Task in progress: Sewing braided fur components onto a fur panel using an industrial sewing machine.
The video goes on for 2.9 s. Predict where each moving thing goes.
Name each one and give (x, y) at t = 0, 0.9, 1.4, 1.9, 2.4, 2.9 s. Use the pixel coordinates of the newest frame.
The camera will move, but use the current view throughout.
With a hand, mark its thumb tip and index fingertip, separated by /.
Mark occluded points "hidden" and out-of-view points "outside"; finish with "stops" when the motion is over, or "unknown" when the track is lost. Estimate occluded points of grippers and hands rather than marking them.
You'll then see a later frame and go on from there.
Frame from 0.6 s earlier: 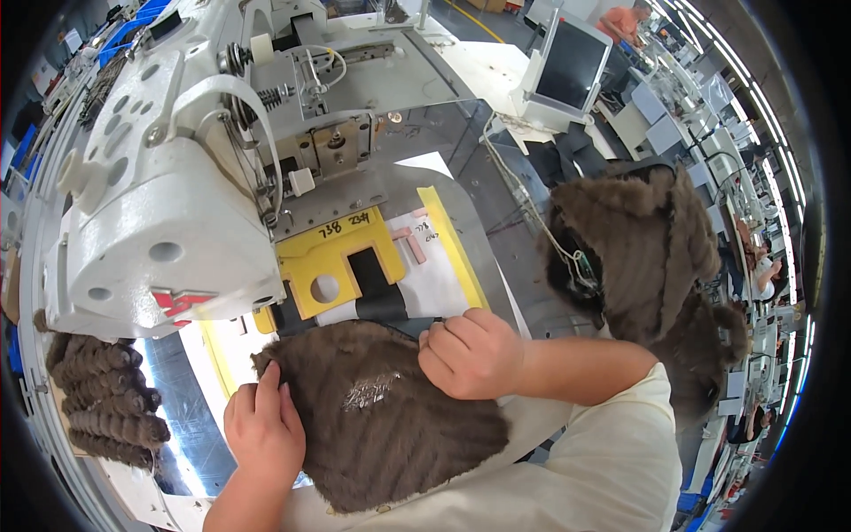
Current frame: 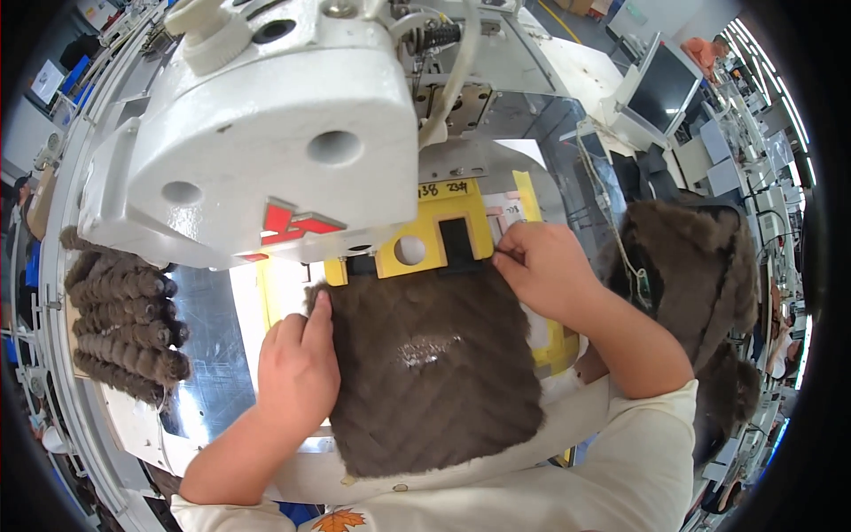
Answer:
left hand: (319, 335)/(321, 294) (318, 318)/(325, 277) (322, 319)/(325, 277) (325, 315)/(331, 277) stops
right hand: (500, 259)/(508, 261) (449, 310)/(477, 238) (447, 294)/(478, 230) (445, 306)/(472, 235) (437, 276)/(467, 216) (446, 310)/(472, 263)

